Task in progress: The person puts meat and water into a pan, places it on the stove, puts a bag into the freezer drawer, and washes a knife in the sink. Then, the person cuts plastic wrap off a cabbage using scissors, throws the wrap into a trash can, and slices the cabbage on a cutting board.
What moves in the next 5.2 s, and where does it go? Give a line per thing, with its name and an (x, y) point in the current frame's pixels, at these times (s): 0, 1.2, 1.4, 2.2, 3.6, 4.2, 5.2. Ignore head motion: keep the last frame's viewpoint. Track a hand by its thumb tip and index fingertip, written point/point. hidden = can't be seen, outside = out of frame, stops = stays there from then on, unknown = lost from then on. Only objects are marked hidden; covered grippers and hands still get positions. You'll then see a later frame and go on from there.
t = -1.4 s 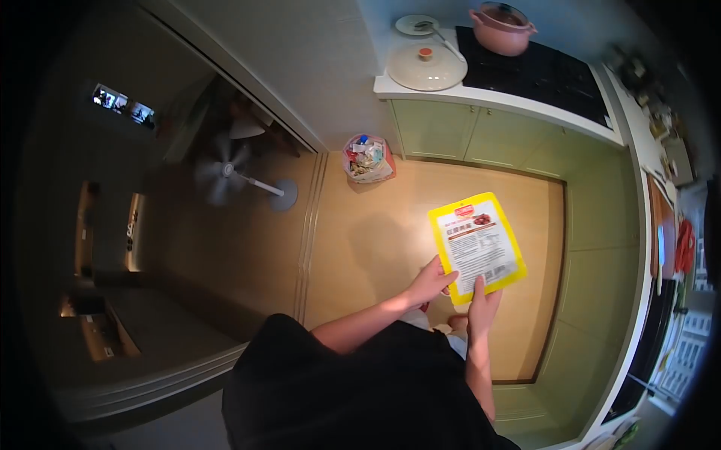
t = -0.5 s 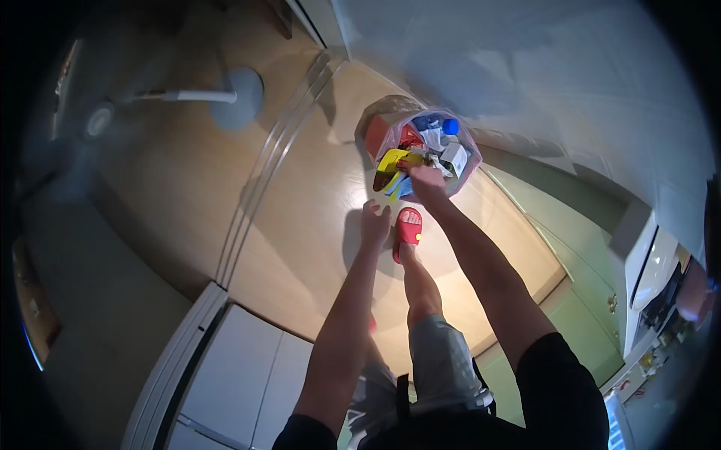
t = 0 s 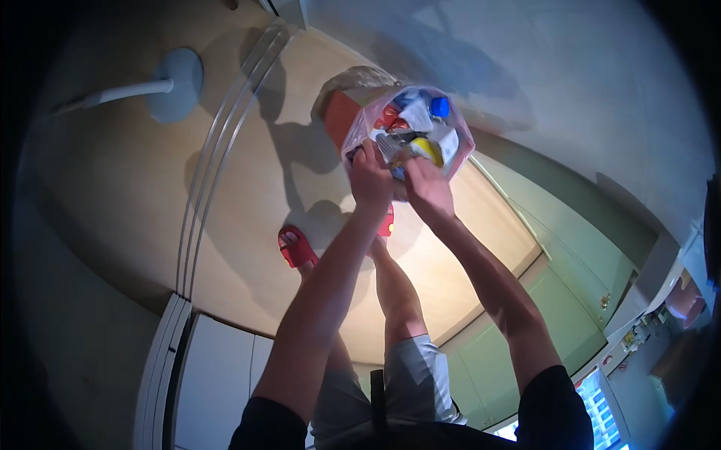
yellow-edged food package: (417, 150) (526, 332) hidden hidden hidden hidden hidden
left hand: (380, 162)/(371, 143) (471, 357)/(472, 346) (476, 378)/(473, 372) (532, 431)/(531, 430) (515, 408)/(518, 405) (512, 407)/(516, 403) (507, 396)/(509, 391)
right hand: (405, 182)/(404, 155) (445, 418)/(442, 414) (438, 444)/(436, 442) (494, 439)/(495, 435) (492, 404)/(482, 406) (490, 400)/(485, 401) (476, 417)/(472, 417)

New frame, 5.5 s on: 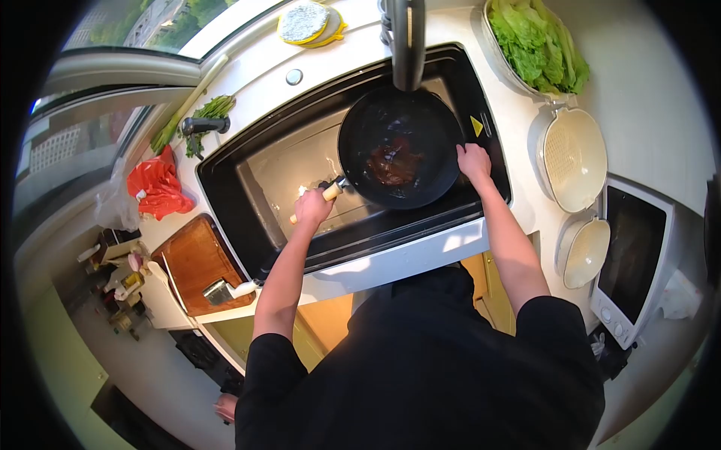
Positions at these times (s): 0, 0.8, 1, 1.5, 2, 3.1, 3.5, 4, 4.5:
black pan with wooden handle: (400, 148) (393, 157) (394, 159) (394, 160) (395, 160) (383, 154) (377, 161) (368, 165) (336, 180)
left hand: (333, 199)/(325, 198) (322, 211)/(318, 206) (321, 212)/(317, 206) (320, 211)/(316, 206) (323, 213)/(318, 209) (302, 218)/(297, 219) (293, 236)/(287, 237) (283, 243)/(278, 246) (259, 263)/(255, 264)
right hand: (459, 146)/(465, 153) (458, 153)/(464, 162) (457, 155)/(464, 163) (456, 156)/(464, 165) (447, 164)/(456, 178) (448, 160)/(449, 167) (448, 165)/(453, 174) (445, 164)/(456, 178) (419, 173)/(428, 180)

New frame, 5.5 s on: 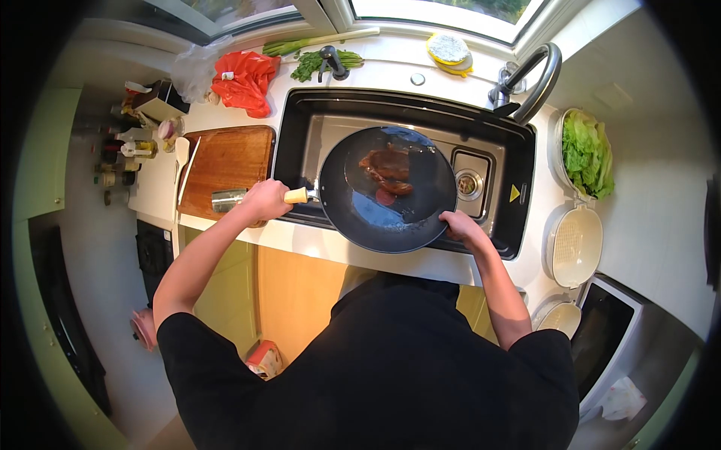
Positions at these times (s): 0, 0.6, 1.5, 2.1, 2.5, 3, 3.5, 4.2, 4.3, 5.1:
black pan with wooden handle: (388, 189) (390, 187) (375, 161) (223, 220) (147, 263) (126, 263) (130, 263) stops
left hand: (287, 205)/(283, 203) (290, 203)/(285, 201) (275, 207)/(271, 206) (194, 274)/(194, 274) (154, 311)/(155, 310) (145, 314)/(146, 314) (150, 298)/(152, 302) (150, 280)/(154, 285) (148, 277)/(155, 281) (164, 296)/(161, 298)
right hand: (441, 216)/(448, 228) (444, 215)/(450, 227) (453, 182)/(458, 191) (309, 193)/(322, 192) (177, 227)/(183, 231) (133, 226)/(137, 224) (130, 232)/(133, 227) (130, 239)/(133, 228) (129, 239)/(131, 230) (121, 241)/(119, 236)

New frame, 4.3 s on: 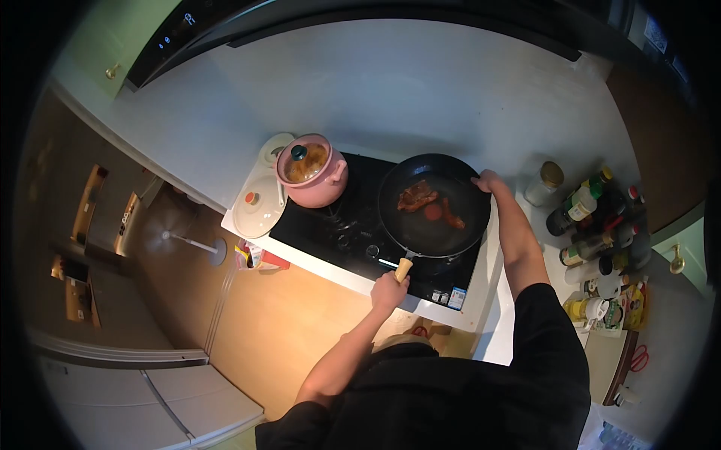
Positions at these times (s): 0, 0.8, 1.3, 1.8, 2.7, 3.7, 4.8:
left hand: (408, 277)/(398, 281) (368, 255)/(365, 243) (373, 258)/(371, 246) (372, 253)/(365, 242) (375, 255)/(366, 247) (371, 246)/(358, 235) (310, 240)/(308, 240)
right hand: (469, 179)/(482, 181) (488, 241)/(498, 237) (538, 359)/(540, 353) (505, 348)/(506, 340) (480, 321)/(481, 319) (470, 326)/(471, 324) (524, 447)/(529, 446)

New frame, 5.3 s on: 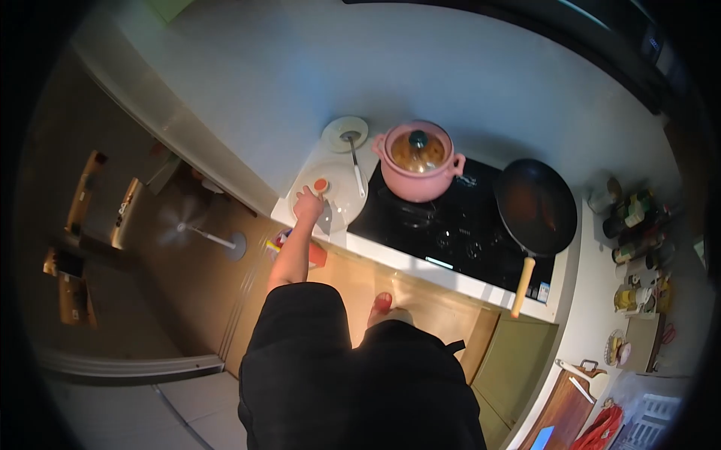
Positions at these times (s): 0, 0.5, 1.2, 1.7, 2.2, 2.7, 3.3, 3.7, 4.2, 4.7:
cream lid with orange knob: (329, 195) (325, 193) (314, 204) (272, 212) (458, 190) (548, 211) (546, 212) (547, 224) stops
left hand: (322, 194)/(308, 190) (333, 183)/(321, 177) (318, 199)/(308, 191) (265, 206)/(255, 196) (455, 162)/(448, 141) (557, 205)/(557, 188) (556, 208)/(555, 190) (615, 232)/(608, 219) outside outside
right hand: (599, 437)/(599, 436) (420, 210)/(426, 208) (348, 177)/(356, 178) (348, 187)/(354, 186) (431, 303)/(435, 313) outside outside outside outside outside

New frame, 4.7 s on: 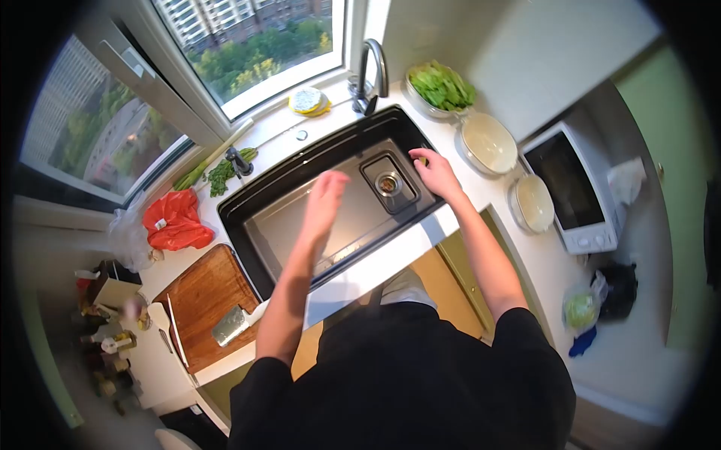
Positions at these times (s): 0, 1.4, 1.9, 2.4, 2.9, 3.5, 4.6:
left hand: (338, 176)/(346, 180) (383, 154)/(377, 151) (375, 153)/(373, 149) (369, 182)/(372, 180) (366, 179)/(370, 178) (378, 166)/(380, 181) (252, 315)/(258, 318)
right hand: (417, 162)/(412, 154) (376, 146)/(363, 157) (368, 151)/(356, 153) (384, 115)/(378, 119) (396, 106)/(379, 110) (389, 155)/(373, 175) (369, 106)/(367, 100)

